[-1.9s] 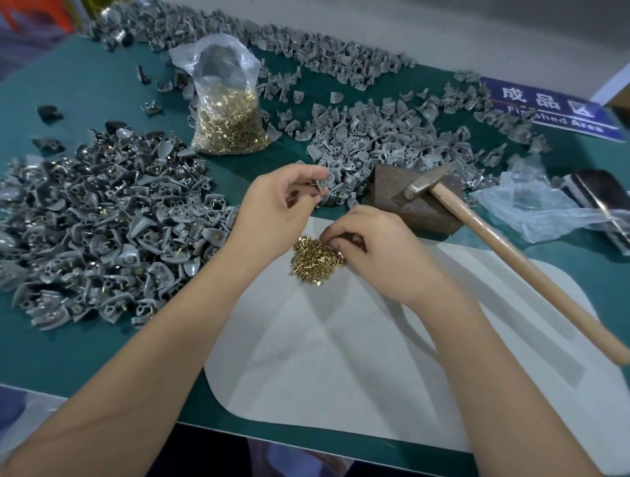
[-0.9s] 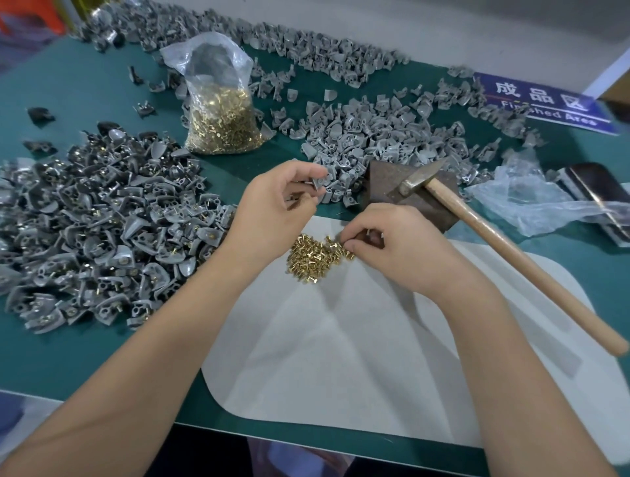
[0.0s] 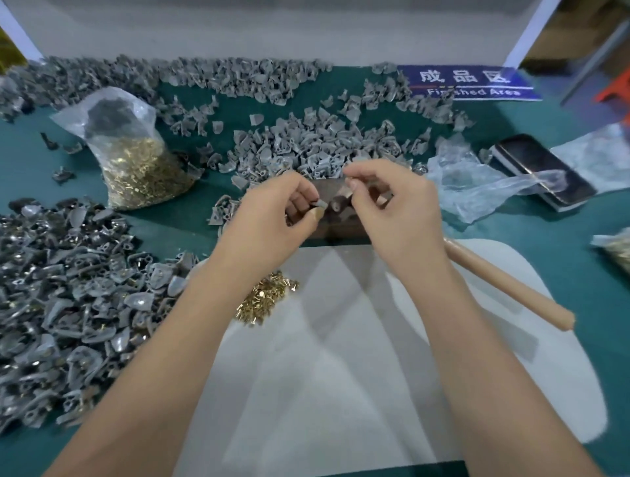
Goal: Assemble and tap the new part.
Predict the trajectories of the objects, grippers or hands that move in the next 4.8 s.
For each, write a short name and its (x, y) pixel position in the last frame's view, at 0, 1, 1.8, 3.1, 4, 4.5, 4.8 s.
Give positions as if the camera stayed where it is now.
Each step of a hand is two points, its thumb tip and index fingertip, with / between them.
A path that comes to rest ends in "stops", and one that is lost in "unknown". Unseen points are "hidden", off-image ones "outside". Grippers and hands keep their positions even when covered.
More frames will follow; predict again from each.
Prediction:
wooden-handled hammer: (461, 256) (461, 256) (461, 256) (461, 256) (380, 202) (504, 256) (494, 262)
small grey plastic part: (320, 205) (321, 215) (304, 207) (309, 210) (319, 209) stops
tiny brass rivet: (348, 182) hidden hidden (308, 203) (319, 206) stops
left hand: (318, 213)/(317, 202) (310, 210)/(315, 205) (300, 204)/(300, 199) (298, 207)/(305, 202) (307, 204)/(310, 204) stops
right hand: (358, 180)/(345, 168) (332, 198)/(330, 201) (317, 197)/(317, 200) (314, 200)/(315, 204) (367, 207)/(380, 198) (396, 196)/(400, 182) (389, 183)/(390, 156)

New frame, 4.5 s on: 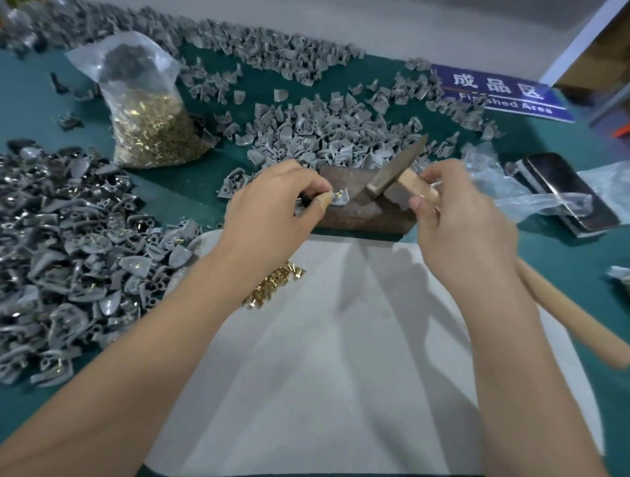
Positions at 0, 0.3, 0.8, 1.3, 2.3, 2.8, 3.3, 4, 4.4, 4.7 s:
wooden-handled hammer: (526, 273) (519, 277) (498, 268) (502, 270) (502, 266) (506, 263) (502, 257) (499, 261) (514, 272) (490, 278)
left hand: (327, 192)/(330, 192) (329, 193)/(332, 193) (333, 192)/(330, 190) (328, 191)/(328, 193) (328, 190)/(326, 194) (327, 189)/(325, 193) (325, 189)/(325, 192) (325, 189)/(324, 192) (323, 189)/(323, 191) (316, 187)/(315, 194)
right hand: (420, 195)/(427, 181) (418, 179)/(422, 151) (407, 181)/(398, 149) (420, 179)/(412, 143) (411, 177)/(399, 148) (412, 173)/(400, 143) (401, 176)/(390, 151) (402, 180)/(384, 157) (419, 179)/(414, 156) (400, 188)/(405, 166)

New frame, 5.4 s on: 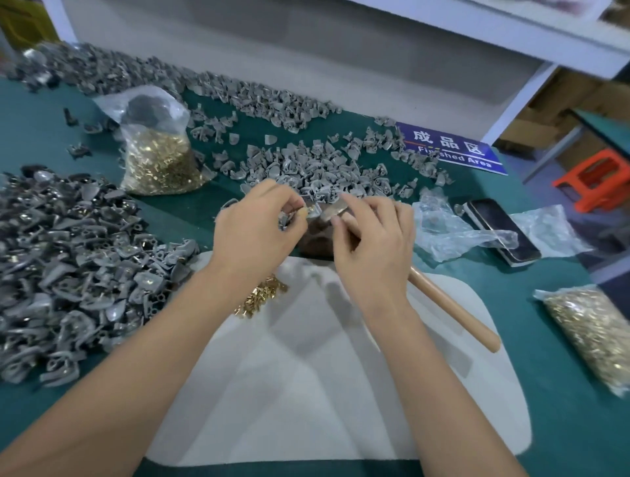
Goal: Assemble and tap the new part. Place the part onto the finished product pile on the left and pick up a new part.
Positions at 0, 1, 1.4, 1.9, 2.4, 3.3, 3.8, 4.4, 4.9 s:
wooden-handled hammer: (417, 279) (410, 272) (410, 272) (410, 272) (410, 272) (410, 272) (428, 291) (418, 314) (415, 309)
small grey plastic part: hidden hidden hidden hidden (245, 232) (308, 191) (316, 205) (320, 230) (321, 228)
tiny brass rivet: hidden hidden hidden (285, 290) (291, 276) hidden hidden (351, 210) (347, 209)
left hand: (301, 211)/(301, 211) (196, 285)/(199, 268) (233, 300)/(225, 266) (205, 296)/(210, 284) (252, 237)/(246, 212) (304, 196)/(316, 187) (314, 212)/(311, 200) (310, 229)/(315, 212) (311, 229)/(311, 209)
right hand: (341, 218)/(344, 200) (231, 235)/(222, 238) (277, 260)/(267, 259) (293, 293)/(282, 287) (298, 277)/(291, 277) (375, 210)/(364, 205) (358, 221)/(350, 220) (364, 209)/(358, 199) (355, 213)/(351, 205)

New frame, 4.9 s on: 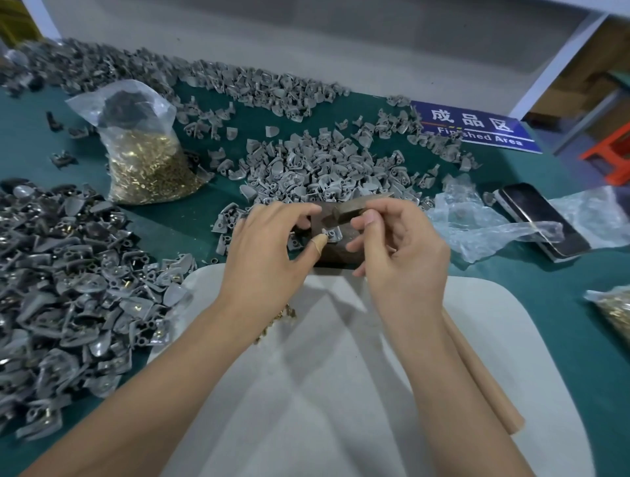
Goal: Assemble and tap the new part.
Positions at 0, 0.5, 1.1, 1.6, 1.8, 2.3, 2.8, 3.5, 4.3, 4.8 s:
wooden-handled hammer: (449, 328) (435, 306) (435, 306) (435, 306) (435, 306) (435, 306) (435, 306) (435, 306) (435, 306) (374, 225)
tiny brass rivet: (362, 212) hidden hidden hidden hidden (326, 235) (326, 234) hidden hidden (330, 232)
left hand: (321, 236)/(321, 213) (321, 232)/(322, 226) (323, 233)/(324, 229) (320, 234)/(323, 229) (321, 233)/(323, 226) (321, 232)/(322, 231) stops
right hand: (373, 217)/(367, 207) (339, 230)/(330, 228) (338, 234)/(325, 233) (335, 227)/(322, 235) (336, 227)/(323, 236) (333, 229)/(322, 234) (335, 232)/(321, 234) (336, 233)/(323, 238) (333, 235)/(323, 236) (381, 232)/(385, 229)

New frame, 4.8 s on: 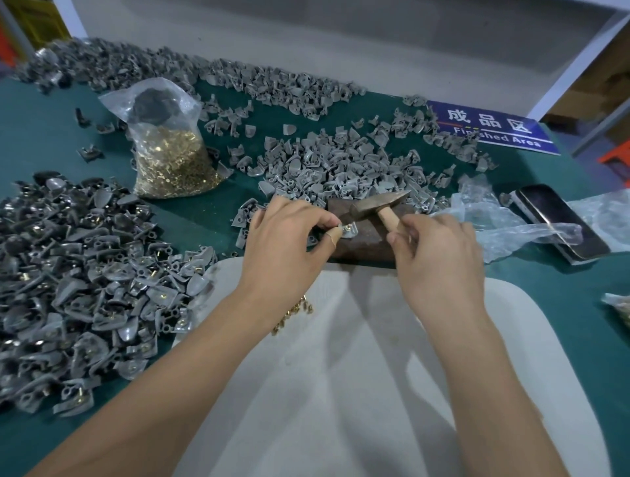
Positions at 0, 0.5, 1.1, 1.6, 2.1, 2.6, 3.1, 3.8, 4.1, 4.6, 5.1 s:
wooden-handled hammer: (392, 222) (529, 294) (530, 301) (521, 293) (511, 295) (506, 295) (505, 298) (519, 303) (518, 306) (522, 298) (511, 297)
right hand: (398, 229)/(402, 227) (415, 200)/(413, 177) (420, 215)/(411, 183) (414, 220)/(402, 190) (404, 224)/(392, 195) (399, 224)/(384, 195) (401, 222)/(391, 191) (417, 215)/(409, 181) (423, 213)/(417, 177) (416, 216)/(406, 184) (400, 226)/(384, 199)

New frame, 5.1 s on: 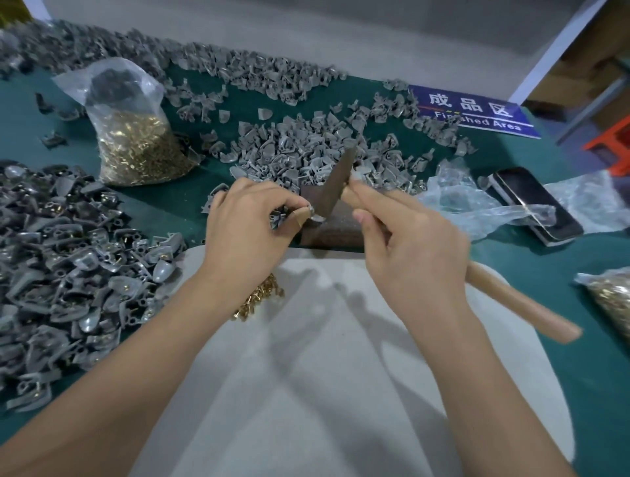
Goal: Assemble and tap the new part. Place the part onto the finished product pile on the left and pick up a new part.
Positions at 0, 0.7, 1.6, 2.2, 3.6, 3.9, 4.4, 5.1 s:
wooden-handled hammer: (474, 274) (478, 287) (428, 282) stops
small grey plastic part: (316, 215) (318, 214) (292, 208) (100, 270) hidden hidden hidden hidden
small grey plastic part: hidden hidden hidden hidden hidden (242, 231) (277, 204) (321, 208)
left hand: (309, 207)/(308, 209) (309, 208)/(308, 207) (283, 211)/(284, 211) (88, 283)/(90, 276) (279, 234)/(235, 224) (253, 229)/(243, 226) (275, 205)/(283, 198) (317, 208)/(305, 208)
right hand: (369, 207)/(352, 180) (375, 202)/(372, 173) (304, 204)/(302, 199) (113, 266)/(112, 268) (286, 294)/(287, 295) (300, 281)/(295, 284) (310, 265)/(313, 268) (347, 229)/(340, 221)

